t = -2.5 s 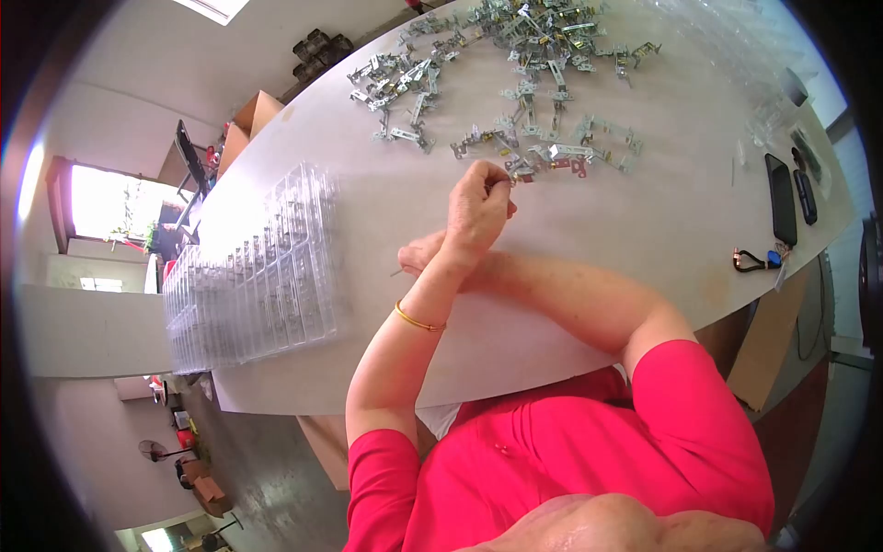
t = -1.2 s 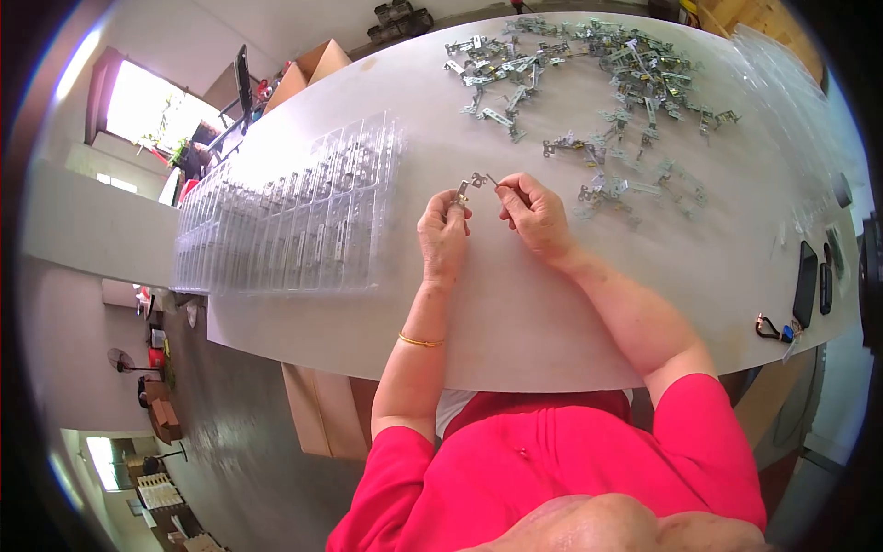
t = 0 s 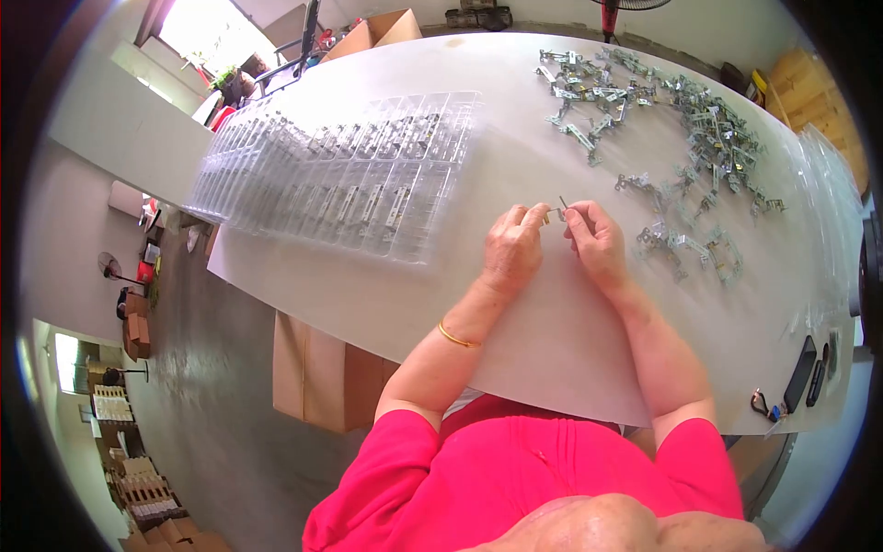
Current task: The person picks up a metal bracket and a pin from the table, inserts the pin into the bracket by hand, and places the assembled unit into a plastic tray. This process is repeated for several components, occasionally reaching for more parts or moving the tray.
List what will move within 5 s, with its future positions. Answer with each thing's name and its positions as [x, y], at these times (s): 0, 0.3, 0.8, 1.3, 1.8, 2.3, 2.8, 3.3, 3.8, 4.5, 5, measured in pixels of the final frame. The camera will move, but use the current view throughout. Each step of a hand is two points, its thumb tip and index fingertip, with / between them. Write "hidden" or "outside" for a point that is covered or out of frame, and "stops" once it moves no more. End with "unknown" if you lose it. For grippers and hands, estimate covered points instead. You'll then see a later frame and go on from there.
thin metal pin: [563, 203] [572, 199] [562, 203] [561, 206] [561, 205] [567, 207] [566, 206] [586, 194] [568, 202] [557, 208] [557, 207]
bent metal bracket: [546, 215] [553, 219] [528, 199] [532, 199] [537, 207] [549, 217] [545, 211] [556, 206] [534, 211] [536, 207] [544, 214]
left hand: [530, 224]/[546, 206] [535, 229]/[552, 212] [521, 207]/[530, 198] [523, 208]/[531, 198] [525, 211]/[535, 197] [534, 219]/[550, 209] [533, 221]/[543, 212] [544, 225]/[544, 202] [529, 199]/[543, 195] [532, 206]/[535, 215] [545, 219]/[536, 225]
right hand: [567, 214]/[563, 215] [577, 207]/[574, 210] [567, 214]/[566, 219] [566, 215]/[565, 222] [569, 213]/[564, 209] [577, 210]/[564, 212] [573, 218]/[568, 217] [585, 203]/[581, 205] [574, 207]/[566, 210] [565, 212]/[558, 220] [565, 217]/[560, 212]

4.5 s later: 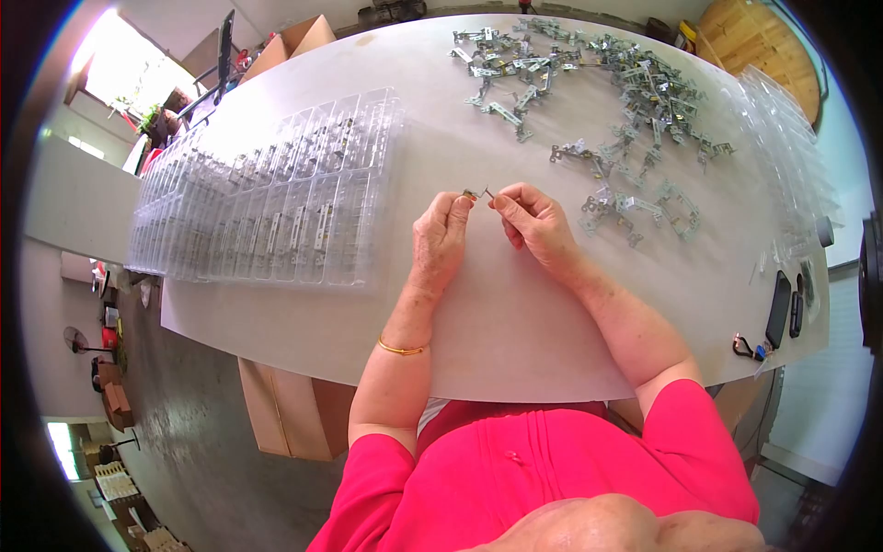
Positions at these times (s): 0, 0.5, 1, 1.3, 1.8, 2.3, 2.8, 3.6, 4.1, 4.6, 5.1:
thin metal pin: [490, 195] [489, 193] [508, 178] [491, 193] [491, 193] [489, 194] [505, 182] [513, 174] [490, 192] [483, 203] [513, 169]
bent metal bracket: [468, 197] [477, 203] [473, 198] [464, 193] [477, 203] [492, 209] [493, 209] [496, 206] [479, 188] [479, 196] [497, 201]
left hand: [463, 197]/[468, 205] [478, 208]/[471, 216] [470, 201]/[475, 210] [455, 193]/[471, 207] [471, 202]/[473, 208] [481, 212]/[478, 213] [492, 219]/[484, 217] [486, 222]/[491, 210] [479, 211]/[471, 189] [480, 214]/[472, 191] [483, 217]/[487, 206]
right hand: [499, 197]/[493, 207] [500, 203]/[494, 197] [513, 186]/[511, 188] [499, 198]/[498, 205] [500, 201]/[499, 204] [511, 202]/[493, 200] [511, 190]/[501, 189] [520, 181]/[510, 180] [500, 201]/[498, 199] [500, 205]/[497, 202] [521, 180]/[513, 176]

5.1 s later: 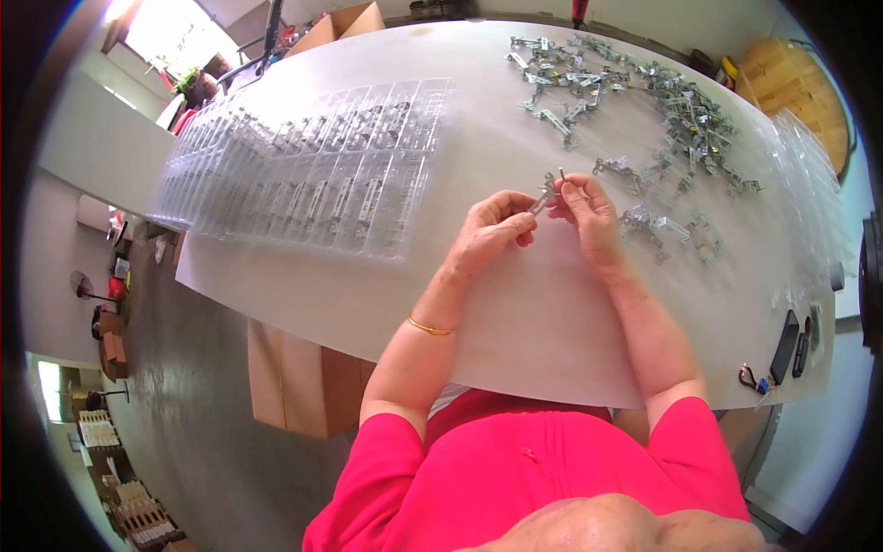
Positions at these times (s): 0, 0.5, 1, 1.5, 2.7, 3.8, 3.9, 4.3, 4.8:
thin metal pin: [561, 174] [558, 177] [566, 171] [559, 175] [559, 176] [554, 192] [550, 195] [542, 207] [539, 216]
bent metal bracket: [542, 201] [533, 206] [449, 167] [396, 193] [399, 201] stops
left hand: [529, 214]/[532, 205] [534, 218]/[524, 203] [453, 188]/[443, 181] [392, 200]/[382, 205] [404, 208]/[389, 211] [513, 183]/[512, 206] [503, 180]/[507, 203] stops
right hand: [568, 185]/[560, 181] [563, 185]/[555, 183] [572, 182]/[563, 178] [566, 185]/[556, 183] [565, 186]/[556, 183] [553, 197]/[558, 192] [548, 203]/[555, 199] [541, 211]/[547, 207] [536, 220]/[542, 217]

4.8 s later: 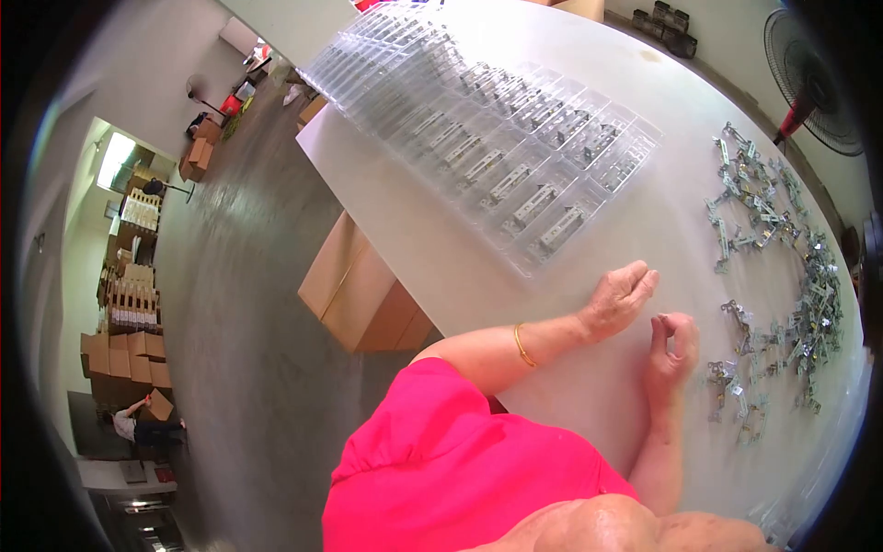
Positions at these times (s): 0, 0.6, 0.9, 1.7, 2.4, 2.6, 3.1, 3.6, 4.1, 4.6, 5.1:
thin metal pin: [660, 319] [695, 320] [768, 381] [708, 401] [727, 399] [723, 385] [684, 346] [690, 327] [690, 330] stops
bent metal bracket: [722, 389] [722, 389] [722, 389] [722, 389] [721, 380] [706, 350] [671, 315] [663, 320] [664, 324] [667, 327] [658, 343]
left hand: [652, 272]/[641, 291] [653, 270]/[645, 289] [653, 270]/[640, 291] [655, 276]/[642, 296] [659, 286]/[649, 303] [669, 308]/[674, 310] [669, 300]/[683, 312] [672, 310]/[670, 329] [672, 317]/[667, 331] [669, 332]/[665, 332] [666, 351]/[665, 345]
right hand: [655, 320]/[662, 323] [688, 330]/[695, 328] [756, 387]/[758, 387] [705, 409]/[711, 407] [721, 408]/[727, 409] [712, 392]/[718, 390] [683, 357]/[686, 351] [687, 342]/[688, 341] stops

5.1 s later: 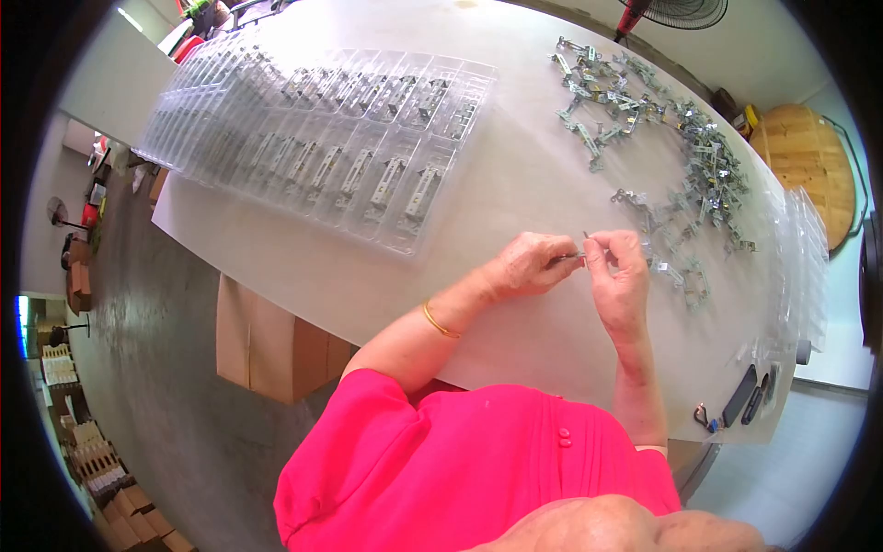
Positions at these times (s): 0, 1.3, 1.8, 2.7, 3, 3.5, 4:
thin metal pin: [586, 236] [594, 233] [592, 240] [619, 249] [599, 270] [601, 271] [618, 247]
bent metal bracket: [566, 257] [565, 232] [577, 250] [584, 279] [580, 263] [570, 268] [599, 233]
left hand: [576, 261]/[573, 256] [570, 230]/[569, 242] [578, 253]/[574, 259] [588, 284]/[580, 286] [584, 258]/[576, 276] [576, 249]/[579, 281] [569, 230]/[587, 211]
right hand: [591, 243]/[593, 242] [600, 240]/[601, 242] [606, 252]/[590, 249] [615, 259]/[611, 263] [605, 278]/[607, 277] [606, 276]/[609, 274] [632, 249]/[626, 248]

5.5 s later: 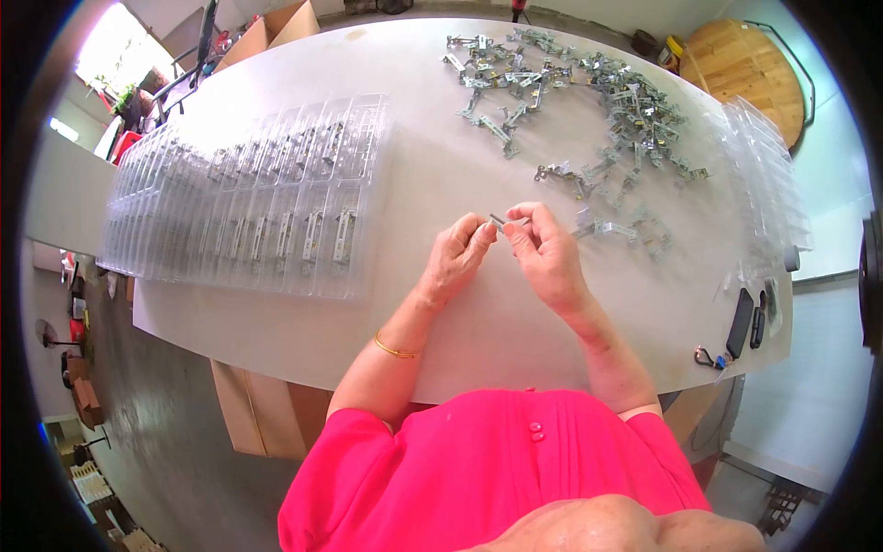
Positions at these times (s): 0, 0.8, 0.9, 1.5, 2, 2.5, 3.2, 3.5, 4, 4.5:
thin metal pin: [498, 219] [509, 215] [507, 217] [507, 222] [512, 233] [516, 226] [545, 203] [511, 233] [513, 238] [542, 224]
bent metal bracket: [494, 226] [483, 217] [485, 218] [499, 237] [512, 253] [506, 245] [514, 222] [507, 217] [514, 231] [525, 246]
left hand: [490, 224]/[488, 239] [472, 210]/[483, 234] [473, 209]/[483, 233] [493, 229]/[493, 252] [509, 251]/[503, 261] [511, 249]/[502, 250] [506, 245]/[513, 228] [504, 244]/[503, 215] [513, 257]/[508, 220] [512, 260]/[521, 243]
right hand: [512, 224]/[515, 226] [519, 222]/[522, 227] [516, 225]/[519, 230] [523, 232]/[520, 230] [519, 236]/[514, 243] [523, 230]/[521, 236] [548, 214]/[547, 215] [523, 242]/[525, 241] [525, 245]/[527, 242] [549, 229]/[544, 227]

